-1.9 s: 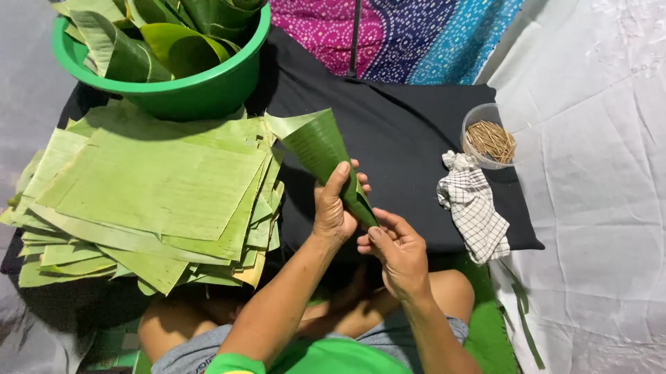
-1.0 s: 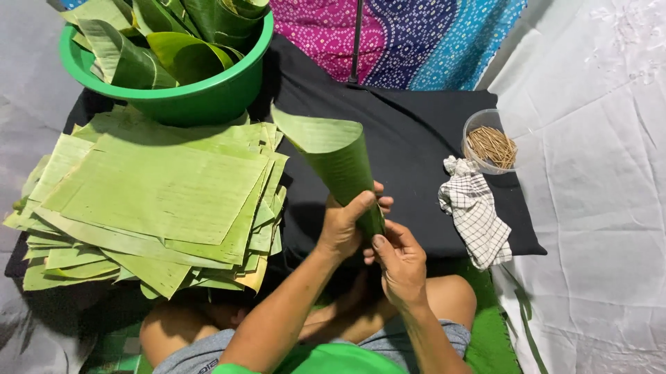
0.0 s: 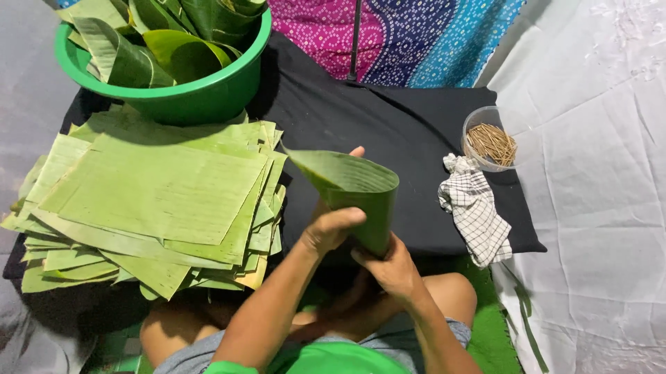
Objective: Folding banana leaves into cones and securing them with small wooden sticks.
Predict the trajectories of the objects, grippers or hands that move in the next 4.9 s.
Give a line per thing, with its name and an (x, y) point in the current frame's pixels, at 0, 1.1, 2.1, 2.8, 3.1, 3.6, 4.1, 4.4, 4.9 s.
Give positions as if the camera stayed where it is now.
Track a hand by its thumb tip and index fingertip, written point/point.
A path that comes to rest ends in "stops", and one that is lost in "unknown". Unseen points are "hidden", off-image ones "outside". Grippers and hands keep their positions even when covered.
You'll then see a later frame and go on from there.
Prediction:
rolled banana leaf cone: (356, 199) (344, 206) (325, 185) (335, 172) (337, 174) (339, 175) (351, 171) (350, 172) (384, 168)
left hand: (364, 218)/(355, 147) (350, 201)/(335, 187) (343, 185)/(337, 179) (355, 200)/(345, 181) (353, 209)/(346, 187) (351, 206)/(347, 186) (365, 222)/(351, 191) (360, 221)/(353, 195) (393, 215)/(378, 186)
right hand: (352, 258)/(362, 237) (393, 239)/(384, 225) (370, 245)/(377, 215) (390, 234)/(382, 218) (373, 234)/(370, 224) (378, 226)/(367, 223) (368, 232)/(371, 226) (368, 237)/(371, 229) (493, 180)/(496, 173)

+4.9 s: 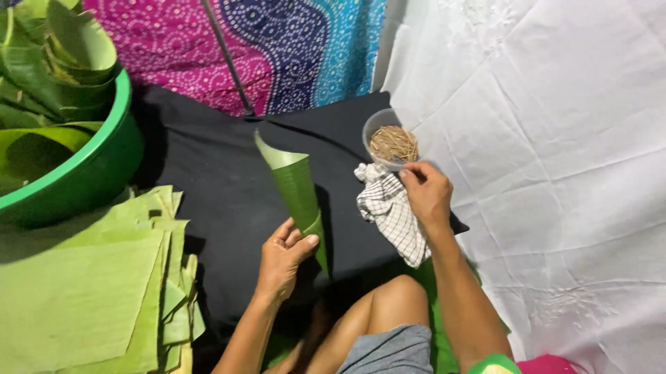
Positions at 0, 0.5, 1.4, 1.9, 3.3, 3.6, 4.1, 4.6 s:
rolled banana leaf cone: (298, 195) (343, 157) (336, 158) (326, 161) (265, 184) (250, 196) (250, 209) (255, 215)
small wooden stick: hidden hidden hidden hidden (303, 229) (282, 248) (278, 263) (279, 267)
left hand: (318, 239)/(300, 213) (363, 197)/(344, 178) (352, 196)/(344, 178) (343, 198)/(335, 180) (295, 232)/(281, 208) (283, 250)/(265, 223) (272, 272)/(260, 235) (276, 277)/(263, 239)
right hand: (403, 175)/(404, 169) (396, 149)/(393, 146) (380, 145)/(377, 140) (383, 133)/(381, 134) (311, 233)/(307, 231) (293, 252)/(288, 252) (290, 270)/(282, 264) (291, 272)/(285, 267)

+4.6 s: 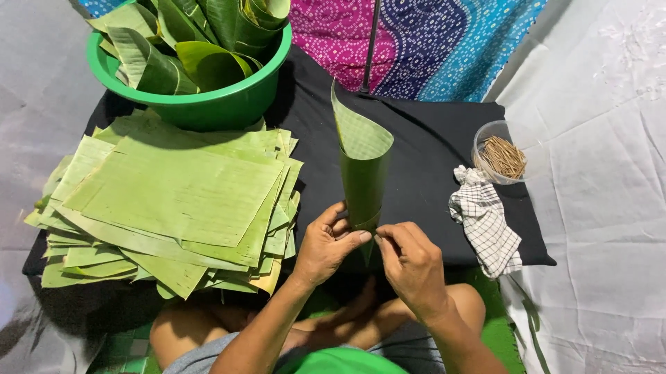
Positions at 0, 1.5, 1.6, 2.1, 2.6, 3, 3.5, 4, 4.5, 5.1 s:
rolled banana leaf cone: (363, 179) (369, 188) (367, 185) (371, 193) (368, 194) (362, 190) (362, 192) (361, 191) (358, 195) (349, 183)
left hand: (364, 240)/(361, 203) (363, 242)/(359, 207) (359, 239)/(361, 210) (365, 233)/(362, 214) (365, 237)/(361, 215) (366, 234)/(358, 211) (363, 236)/(360, 216) (366, 237)/(365, 222) (359, 245)/(367, 235) (356, 235)/(365, 222)
right hand: (382, 240)/(380, 233) (388, 245)/(386, 239) (387, 246)/(387, 241) (387, 243)/(394, 248) (382, 245)/(396, 245) (387, 240)/(400, 231) (383, 242)/(402, 241) (380, 245)/(401, 248) (381, 253)/(398, 255) (374, 266)/(386, 224)

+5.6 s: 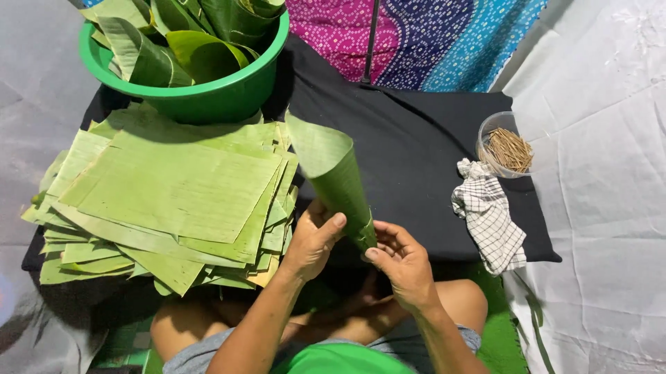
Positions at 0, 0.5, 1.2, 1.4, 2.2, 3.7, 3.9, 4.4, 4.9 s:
rolled banana leaf cone: (336, 179) (366, 233) (388, 264) (373, 247) (382, 273) (361, 192) (365, 197) (366, 235) (354, 219)
left hand: (341, 219)/(345, 195) (368, 259)/(365, 217) (383, 278)/(366, 211) (372, 271)/(360, 219) (362, 276)/(382, 263) (359, 242)/(339, 174) (372, 252)/(339, 175) (363, 274)/(366, 212) (347, 277)/(347, 216)
right hand: (371, 255)/(371, 225) (372, 255)/(372, 233) (375, 253)/(378, 224) (376, 252)/(379, 221) (376, 262)/(385, 238) (372, 242)/(377, 191) (375, 245)/(369, 228) (376, 232)/(368, 195) (410, 238)/(394, 163)

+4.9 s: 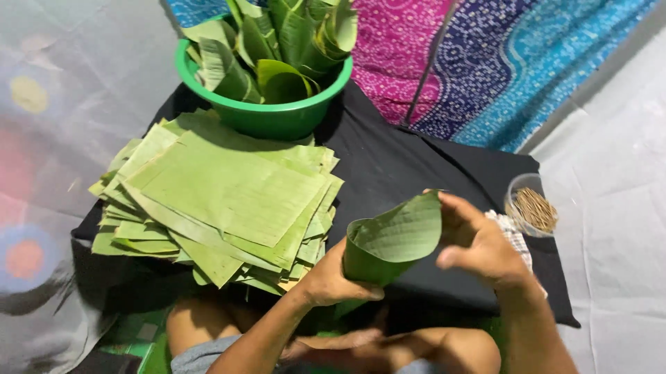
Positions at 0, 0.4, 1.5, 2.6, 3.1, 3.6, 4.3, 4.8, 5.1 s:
rolled banana leaf cone: (387, 244) (384, 230) (401, 239) (375, 168) (331, 86) (293, 21) (282, 21) (311, 33) (308, 58)
left hand: (374, 298)/(380, 240) (376, 279)/(367, 228) (388, 278)/(380, 224) (359, 204)/(339, 154) (314, 124)/(292, 76) (276, 61)/(249, 13) (265, 59)/(240, 3) (291, 56)/(276, 16) (291, 81)/(270, 20)
right hand: (440, 270)/(431, 199) (402, 259)/(399, 231) (402, 269)/(404, 235) (379, 203)/(383, 161) (330, 119)/(331, 84) (283, 51)/(287, 18) (269, 45)/(273, 9) (301, 50)/(305, 26) (305, 73)/(309, 55)

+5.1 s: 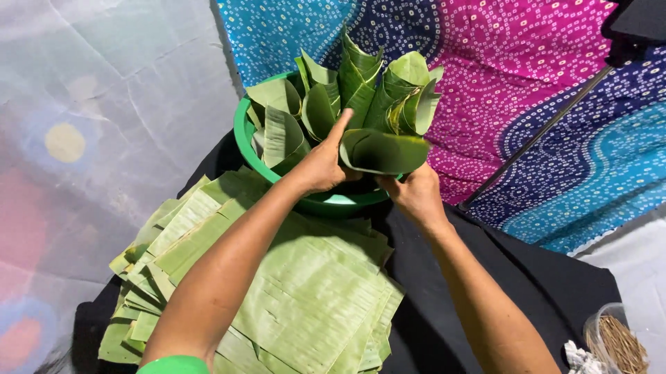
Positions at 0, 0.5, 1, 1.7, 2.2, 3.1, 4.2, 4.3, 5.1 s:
rolled banana leaf cone: (382, 153) (396, 131) (433, 133) (435, 145) (431, 171) stops
flat banana leaf sheet: (297, 286) (297, 286) (297, 286) (297, 286) (297, 286) (297, 286) (294, 304) (298, 320) outside
yellow-green banana leaf cone: (369, 181) (376, 169) (396, 154) (396, 163) (386, 178) stops
left hand: (360, 180)/(349, 110) (353, 149)/(363, 134) (386, 139)/(389, 130) (397, 158)/(389, 134) (378, 181)/(384, 152) (225, 261)/(203, 231) (202, 256)/(202, 249) (208, 274)/(209, 262) (367, 360)/(376, 314)
right hand: (380, 177)/(388, 159) (397, 158)/(392, 142) (423, 156)/(425, 145) (421, 172)/(421, 162) (411, 230)/(413, 215) (387, 366)/(384, 328) (360, 346)/(366, 341) (371, 353)/(375, 346) outside

